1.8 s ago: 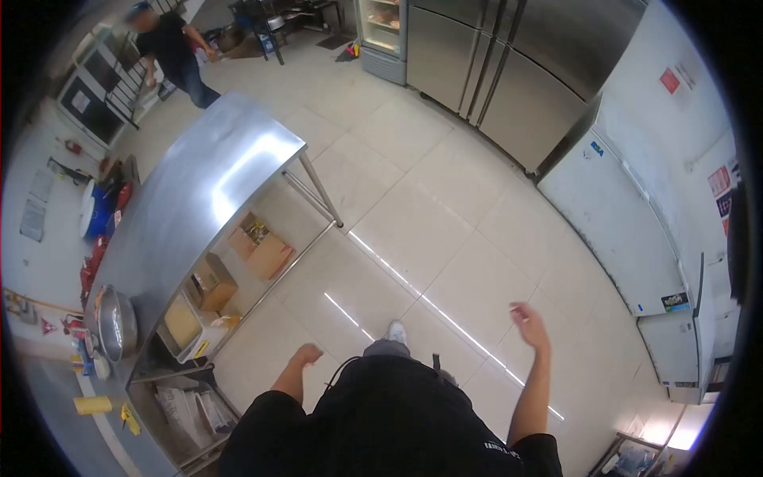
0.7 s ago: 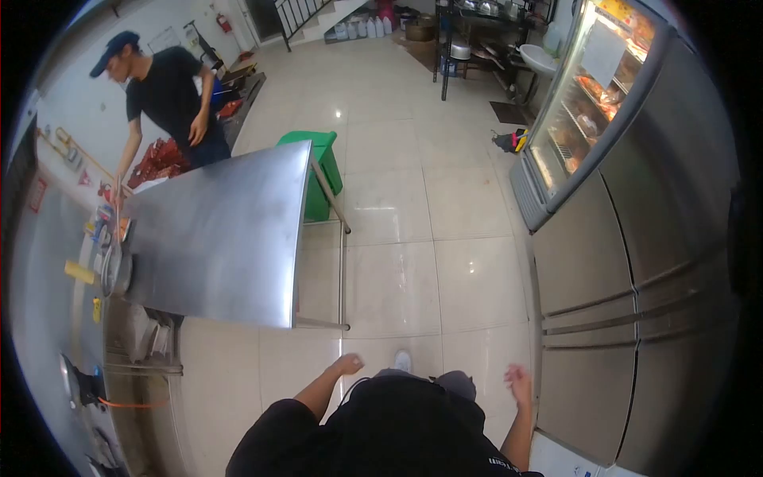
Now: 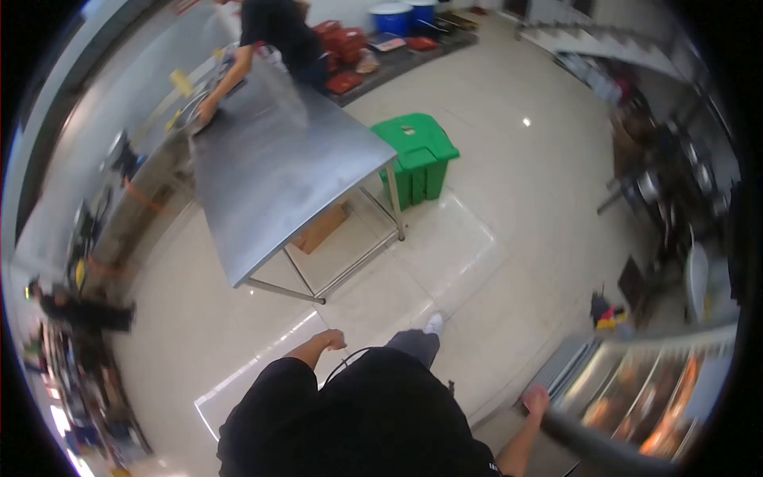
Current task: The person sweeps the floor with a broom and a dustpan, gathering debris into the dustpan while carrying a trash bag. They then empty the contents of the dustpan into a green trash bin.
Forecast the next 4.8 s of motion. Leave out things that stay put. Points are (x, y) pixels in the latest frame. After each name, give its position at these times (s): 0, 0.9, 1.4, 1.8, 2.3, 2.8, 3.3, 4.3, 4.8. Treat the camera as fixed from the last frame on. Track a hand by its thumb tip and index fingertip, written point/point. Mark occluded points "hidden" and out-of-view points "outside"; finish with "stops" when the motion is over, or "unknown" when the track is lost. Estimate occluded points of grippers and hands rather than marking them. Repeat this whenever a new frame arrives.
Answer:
left hand: (345, 347)/(338, 346) (508, 211)/(501, 218) (542, 97)/(538, 99) (543, 74)/(539, 76) (512, 55)/(509, 57) (510, 26)/(508, 28) (489, 16)/(487, 18) outside outside
right hand: (538, 386)/(535, 385) (610, 172)/(608, 174) (605, 185)/(604, 186) (595, 139)/(595, 141) (571, 65)/(570, 66) (558, 51)/(559, 52) (524, 13)/(525, 16) outside outside

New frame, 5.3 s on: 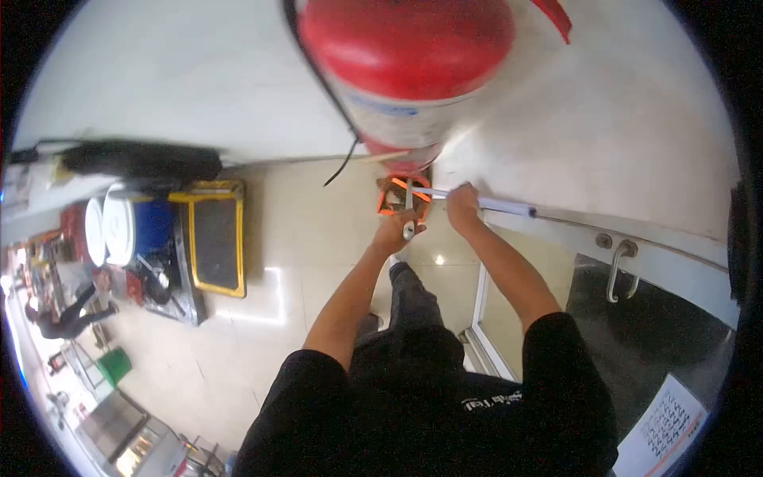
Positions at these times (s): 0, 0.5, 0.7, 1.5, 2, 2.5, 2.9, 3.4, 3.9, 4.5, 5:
orange broom with light blue handle: (445, 194) (396, 233) (352, 255) (212, 331) (191, 346) (180, 361) (169, 383) (153, 382) (138, 388) (124, 382) (111, 376)
orange long-handled dustpan: (403, 199) (328, 258) (288, 288) (235, 392) (254, 412) (242, 420) (217, 426) (180, 421) (163, 415) (147, 405) (129, 398)
left hand: (422, 229)/(415, 224) (257, 347)/(260, 347) (216, 389)/(221, 388) (208, 458)/(211, 460) (211, 467)/(214, 469) (205, 469)/(208, 470) (183, 464)/(185, 465) (151, 450)/(153, 453) (142, 444)/(145, 446) (124, 428)/(125, 429) (108, 414)/(109, 415)
right hand: (456, 203)/(459, 204) (390, 298)/(385, 291) (330, 338)/(324, 330) (174, 366)/(178, 363) (160, 382)/(163, 379) (152, 389)/(154, 387) (146, 407)/(148, 406) (131, 405)/(133, 403) (121, 405)/(122, 404) (109, 395)/(110, 394) (99, 390)/(99, 390)

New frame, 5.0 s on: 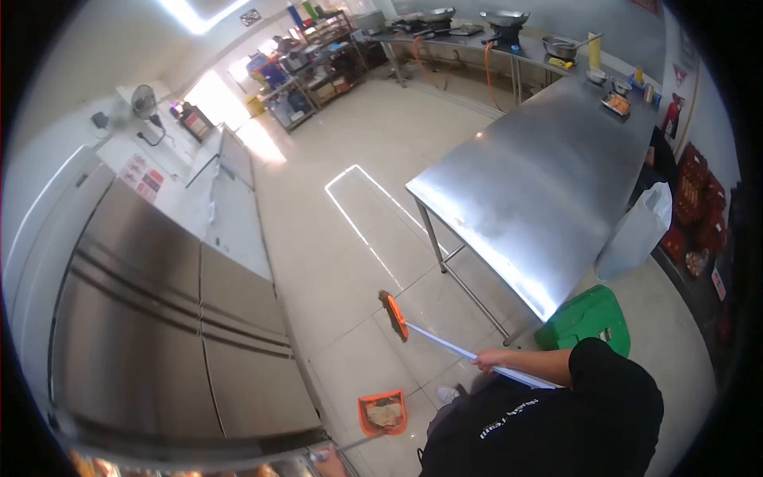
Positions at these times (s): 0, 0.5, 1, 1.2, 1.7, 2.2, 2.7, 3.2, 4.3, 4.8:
orange broom with light blue handle: (448, 346) (386, 222) (342, 156) (347, 139) (349, 101) (352, 96) (344, 77) (346, 71) (373, 77) (373, 76)
orange long-handled dustpan: (383, 415) (313, 262) (302, 183) (308, 162) (315, 117) (319, 97) (324, 84) (331, 80) (355, 71) (360, 69)
left hand: (332, 446)/(328, 450) (259, 272)/(257, 273) (264, 186)/(265, 190) (273, 159)/(273, 163) (286, 121)/(287, 124) (299, 95)/(300, 97) (307, 85)/(307, 87) (314, 80)/(314, 82) (339, 70)/(339, 71) (348, 65)/(348, 67)
right hand: (471, 362)/(472, 363) (390, 235)/(393, 235) (344, 161)/(346, 163) (347, 145)/(349, 146) (348, 104)/(349, 105) (355, 97)/(358, 99) (349, 78)/(351, 80) (349, 71)/(351, 73) (368, 79)/(371, 79) (360, 75)/(364, 76)

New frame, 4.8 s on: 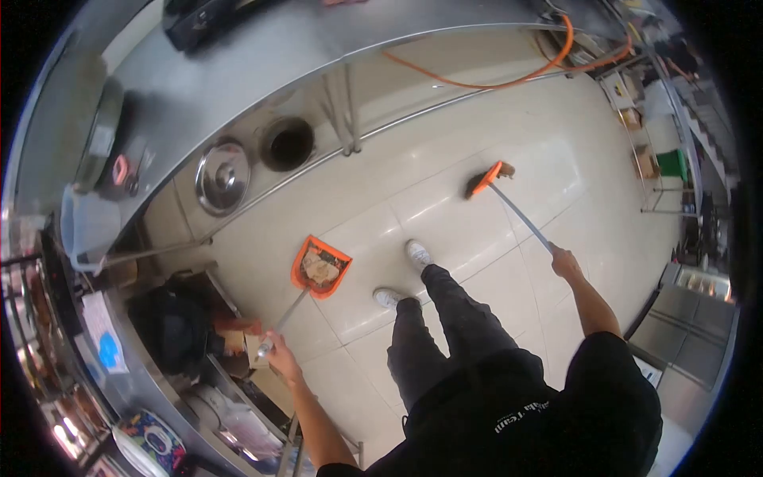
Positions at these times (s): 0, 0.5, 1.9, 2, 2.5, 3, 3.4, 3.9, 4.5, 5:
orange broom with light blue handle: (516, 211) (471, 166) (433, 102) (419, 92) (435, 87) (530, 171) (593, 210) (571, 209) (661, 345) (571, 156)
orange long-handled dustpan: (320, 268) (404, 202) (406, 188) (403, 191) (414, 183) (438, 168) (459, 174) (508, 226) (576, 267) (525, 157)
left hand: (273, 333)/(276, 333) (344, 280)/(340, 280) (396, 228)/(381, 221) (392, 235)/(378, 230) (417, 212)/(411, 208) (396, 190)/(405, 201) (385, 202)/(377, 214) (476, 282)/(453, 284) (510, 422)/(483, 413) (527, 145)/(514, 163)
right hand: (559, 257)/(551, 242) (517, 199)/(505, 186) (452, 123)/(452, 123) (443, 125)/(444, 128) (453, 122)/(453, 127) (586, 225)/(590, 230) (639, 286)/(641, 292) (588, 239)/(587, 243) (673, 427)/(669, 435) (628, 206)/(630, 214)

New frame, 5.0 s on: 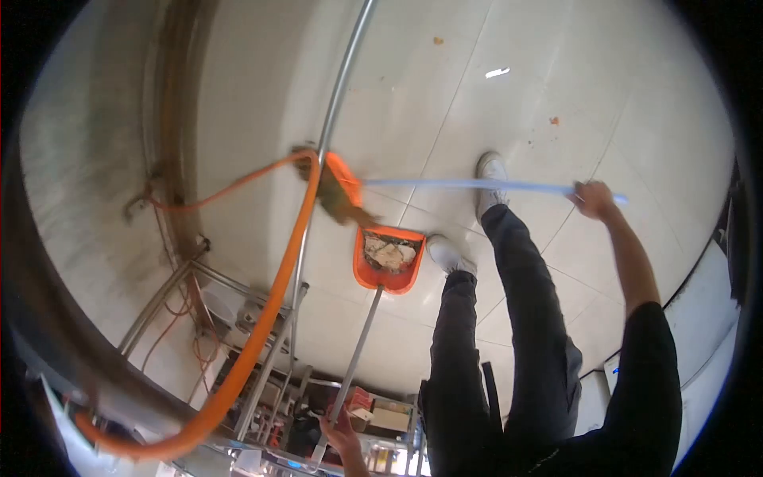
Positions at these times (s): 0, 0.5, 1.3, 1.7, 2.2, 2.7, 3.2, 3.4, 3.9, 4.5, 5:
orange broom with light blue handle: (447, 184) (314, 119) (618, 189) (574, 185) (399, 124) (305, 82) (344, 19) (420, 51) (639, 203) (571, 162) (633, 247)
orange long-handled dustpan: (387, 260) (388, 259) (388, 256) (388, 255) (382, 257) (382, 259) (381, 254) (382, 249) (381, 246) (374, 214) (370, 190)
left hand: (319, 418)/(328, 409) (332, 402)/(341, 396) (351, 415)/(359, 410) (354, 412)/(361, 398) (353, 405)/(359, 403) (350, 401)/(358, 400) (351, 391)/(359, 390) (333, 391)/(353, 385) (319, 392)/(344, 379) (343, 363)/(344, 347) (278, 299)/(279, 283)
right hand: (569, 195)/(582, 194) (364, 126)/(378, 129) (701, 310)/(706, 319) (686, 269)/(690, 264) (501, 133)/(510, 132) (349, 92)/(357, 93) (415, 62)/(424, 71) (521, 117)/(529, 124) (694, 321)/(695, 331) (624, 245)/(621, 249) (663, 359)/(661, 371)

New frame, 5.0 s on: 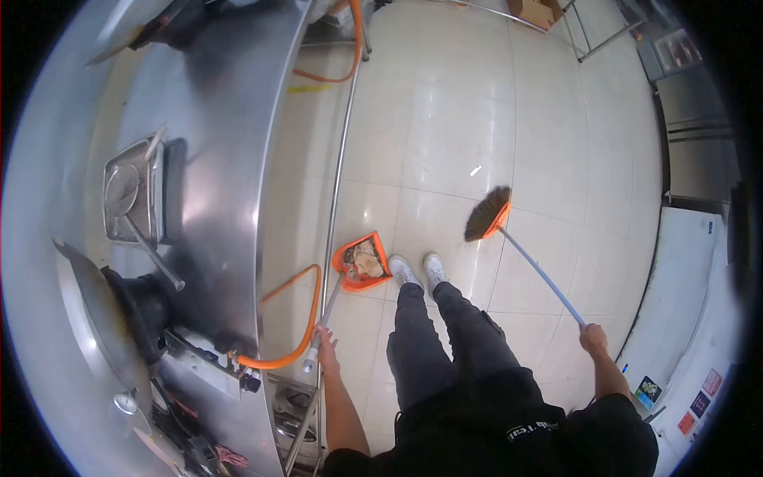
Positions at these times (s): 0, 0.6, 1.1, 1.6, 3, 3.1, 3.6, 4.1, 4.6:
orange broom with light blue handle: (531, 260) (434, 215) (357, 163) (341, 107) (398, 45) (405, 57) (516, 133) (447, 5) (515, 34)
left hand: (322, 330)/(320, 326) (354, 301)/(351, 298) (289, 145)/(269, 115) (230, 231)/(211, 226) (381, 113)/(373, 88) (393, 104)/(390, 89) (392, 56)/(391, 52) (424, 1)/(421, 1) outside
right hand: (582, 326)/(588, 335) (508, 247)/(520, 250) (411, 179)/(418, 183) (389, 144)/(394, 148) (442, 88)/(443, 92) (455, 105)/(459, 111) (573, 208)/(580, 227) (506, 44)/(505, 46) (568, 78)/(568, 82)

